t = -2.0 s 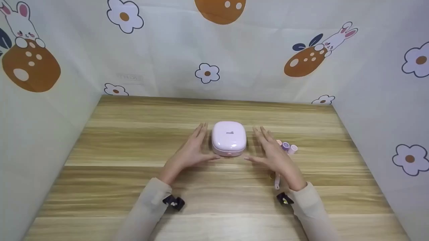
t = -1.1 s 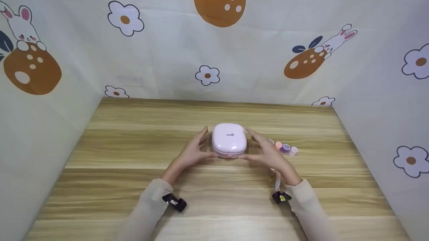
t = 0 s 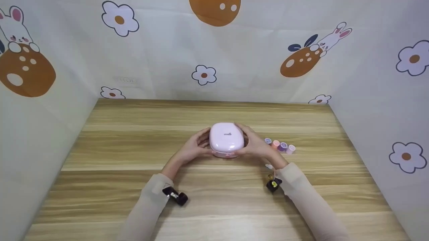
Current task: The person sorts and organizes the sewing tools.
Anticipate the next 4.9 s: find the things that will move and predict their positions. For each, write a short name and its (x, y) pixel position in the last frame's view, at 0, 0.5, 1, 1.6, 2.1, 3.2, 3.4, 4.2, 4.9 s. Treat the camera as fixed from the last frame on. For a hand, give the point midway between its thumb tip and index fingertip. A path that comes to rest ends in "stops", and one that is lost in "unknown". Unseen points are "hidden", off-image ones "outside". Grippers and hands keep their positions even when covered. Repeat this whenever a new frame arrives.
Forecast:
pale pink sewing box lid: (227, 137) (226, 137) (226, 135) (227, 134) (227, 133) (227, 129) (227, 127) (227, 119) (228, 113)
right hand: (232, 140) (230, 139) (230, 138) (231, 137) (229, 141) (234, 137) (235, 135) (236, 121) (237, 108)

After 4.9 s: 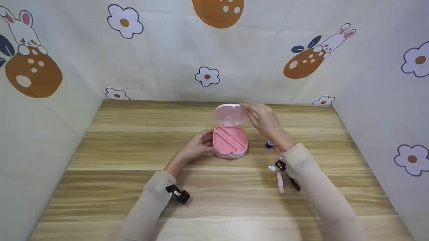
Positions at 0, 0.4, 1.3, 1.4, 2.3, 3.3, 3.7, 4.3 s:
right hand: (240, 110) (239, 107) (237, 104) (238, 104) (238, 110) (229, 137) (227, 141) (226, 142)

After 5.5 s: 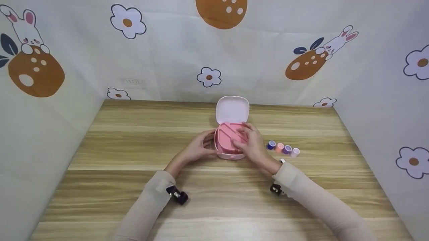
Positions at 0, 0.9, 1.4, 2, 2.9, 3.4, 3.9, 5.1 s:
coral pink insert tray: (233, 137) (243, 134) (254, 132) (261, 129) (278, 124) (285, 124) (289, 126) (287, 132)
right hand: (231, 138) (242, 136) (253, 133) (260, 131) (277, 126) (284, 126) (288, 128) (287, 134)

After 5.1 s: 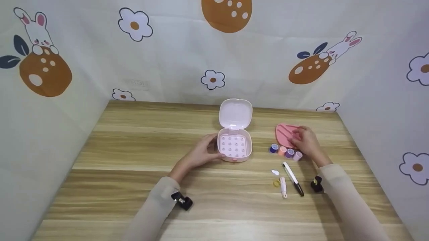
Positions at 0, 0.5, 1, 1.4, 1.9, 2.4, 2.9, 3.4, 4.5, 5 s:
right hand: (289, 137) (290, 136) (296, 136) (298, 140) (302, 143) (301, 146) (298, 153) (296, 156) stops

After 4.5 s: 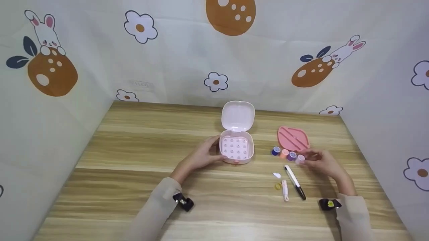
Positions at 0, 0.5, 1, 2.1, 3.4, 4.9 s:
light pink thread spool: (300, 159) (300, 159) (301, 158) (300, 146) (279, 136) (259, 134)
right hand: (298, 161) (299, 161) (299, 160) (299, 147) (278, 136) (258, 135)

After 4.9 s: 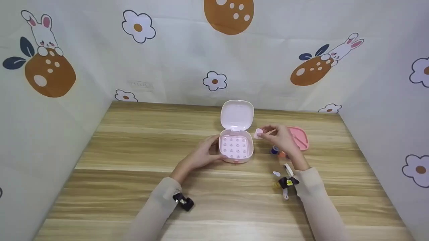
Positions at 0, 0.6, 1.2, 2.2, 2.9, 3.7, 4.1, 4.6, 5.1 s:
light pink thread spool: (258, 133) (251, 134) (246, 135) stops
right hand: (257, 134) (250, 135) (244, 136) (243, 138) (241, 139) (243, 138) (245, 139) (252, 139) (263, 138)

